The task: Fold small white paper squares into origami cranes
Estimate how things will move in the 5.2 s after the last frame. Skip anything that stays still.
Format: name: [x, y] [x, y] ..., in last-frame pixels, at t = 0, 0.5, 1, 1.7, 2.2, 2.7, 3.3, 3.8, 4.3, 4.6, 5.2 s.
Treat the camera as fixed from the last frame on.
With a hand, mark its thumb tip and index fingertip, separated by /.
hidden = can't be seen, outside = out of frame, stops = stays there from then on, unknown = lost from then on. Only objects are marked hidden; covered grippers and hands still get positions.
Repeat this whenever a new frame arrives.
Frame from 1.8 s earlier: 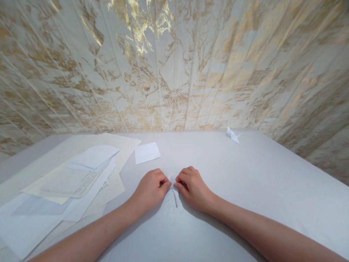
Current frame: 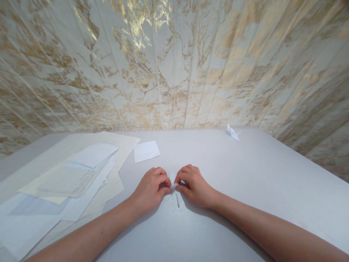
partly folded white origami paper: [174, 188] [175, 189] [174, 191] [175, 192] [174, 191] [174, 190] [174, 190] [174, 189] [174, 180] [175, 180] [177, 177]
left hand: [168, 188]/[171, 191] [169, 187]/[171, 191] [170, 183]/[169, 189] [171, 185]/[168, 189] [172, 185]/[168, 187] [166, 186]/[168, 185] [166, 187]/[171, 180] [174, 184]/[173, 187] [171, 173]/[171, 175] [173, 178]/[170, 181] [177, 184]/[172, 184]
right hand: [177, 188]/[175, 188] [178, 188]/[177, 189] [177, 183]/[179, 188] [176, 184]/[179, 187] [177, 184]/[179, 186] [179, 185]/[180, 185] [178, 188]/[178, 181] [176, 187]/[179, 190] [178, 180]/[177, 168] [176, 182]/[178, 169] [175, 187]/[178, 167]

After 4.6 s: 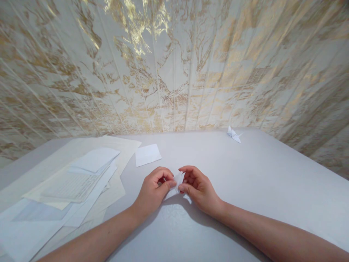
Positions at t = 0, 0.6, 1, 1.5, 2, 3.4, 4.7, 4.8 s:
partly folded white origami paper: [176, 184] [179, 180] [178, 178] [177, 185] [178, 182] [179, 201] [181, 193] [182, 192]
left hand: [175, 182]/[172, 184] [179, 188]/[174, 188] [175, 185]/[175, 186] [166, 186]/[172, 175] [176, 188]/[173, 175] [176, 198]/[176, 195] [178, 195]/[177, 199] [178, 193]/[176, 198]
right hand: [178, 186]/[179, 172] [176, 191]/[179, 171] [181, 185]/[179, 171] [186, 189]/[177, 177] [182, 188]/[182, 188] [179, 183]/[181, 190] [184, 192]/[186, 199] [185, 192]/[186, 199]

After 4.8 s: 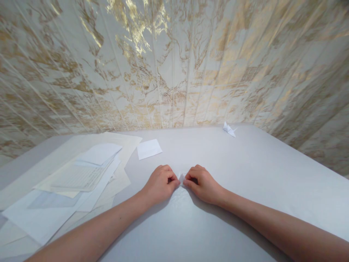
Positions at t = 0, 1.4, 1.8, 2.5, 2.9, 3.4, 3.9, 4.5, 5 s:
partly folded white origami paper: [182, 181] [180, 181] [182, 179] [179, 180] [183, 186] [185, 192] [182, 184] [181, 178] [182, 182]
left hand: [178, 182]/[176, 187] [179, 181]/[174, 185] [177, 182]/[177, 179] [176, 184]/[177, 184] [179, 188]/[181, 194] [180, 193]/[178, 198] [182, 186]/[171, 190] [176, 176]/[178, 177] [177, 179]/[179, 181]
right hand: [184, 181]/[186, 187] [186, 182]/[180, 181] [186, 182]/[180, 171] [186, 185]/[185, 184] [181, 188]/[184, 191] [183, 182]/[190, 196] [181, 186]/[191, 195] [182, 183]/[188, 191] [183, 182]/[189, 189]

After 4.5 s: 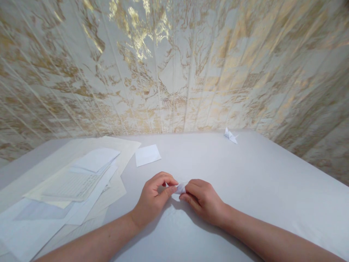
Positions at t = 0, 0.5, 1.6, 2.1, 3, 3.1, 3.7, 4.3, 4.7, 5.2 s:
partly folded white origami paper: [181, 188] [181, 193] [182, 191] [183, 196] [181, 186] [182, 186] [179, 164] [178, 167] stops
left hand: [175, 186]/[177, 187] [176, 190]/[178, 193] [175, 189]/[178, 191] [176, 192]/[179, 200] [177, 186]/[174, 191] [177, 185]/[174, 190] [178, 166]/[174, 170] [175, 169]/[172, 175] [174, 170]/[170, 175] [171, 167]/[173, 165]
right hand: [181, 194]/[187, 202] [182, 193]/[188, 200] [187, 192]/[184, 197] [189, 194]/[184, 201] [179, 190]/[188, 192] [180, 189]/[189, 191] [176, 165]/[184, 169] [175, 169]/[183, 172] [174, 171]/[183, 172] [177, 172]/[182, 171]

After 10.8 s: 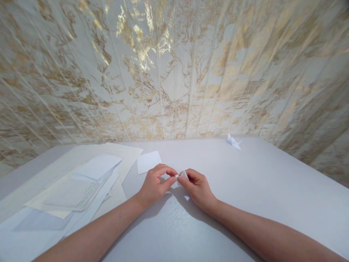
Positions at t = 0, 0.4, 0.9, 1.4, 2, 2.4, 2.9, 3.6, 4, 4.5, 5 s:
left hand: [176, 176]/[176, 177] [177, 176]/[175, 175] [176, 177]/[175, 174] [178, 180]/[176, 177] [178, 179]/[176, 178] [178, 178]/[175, 178] [178, 175]/[174, 179] [172, 180]/[170, 181] [171, 176]/[173, 178] [171, 177]/[175, 179] [172, 177]/[175, 181]

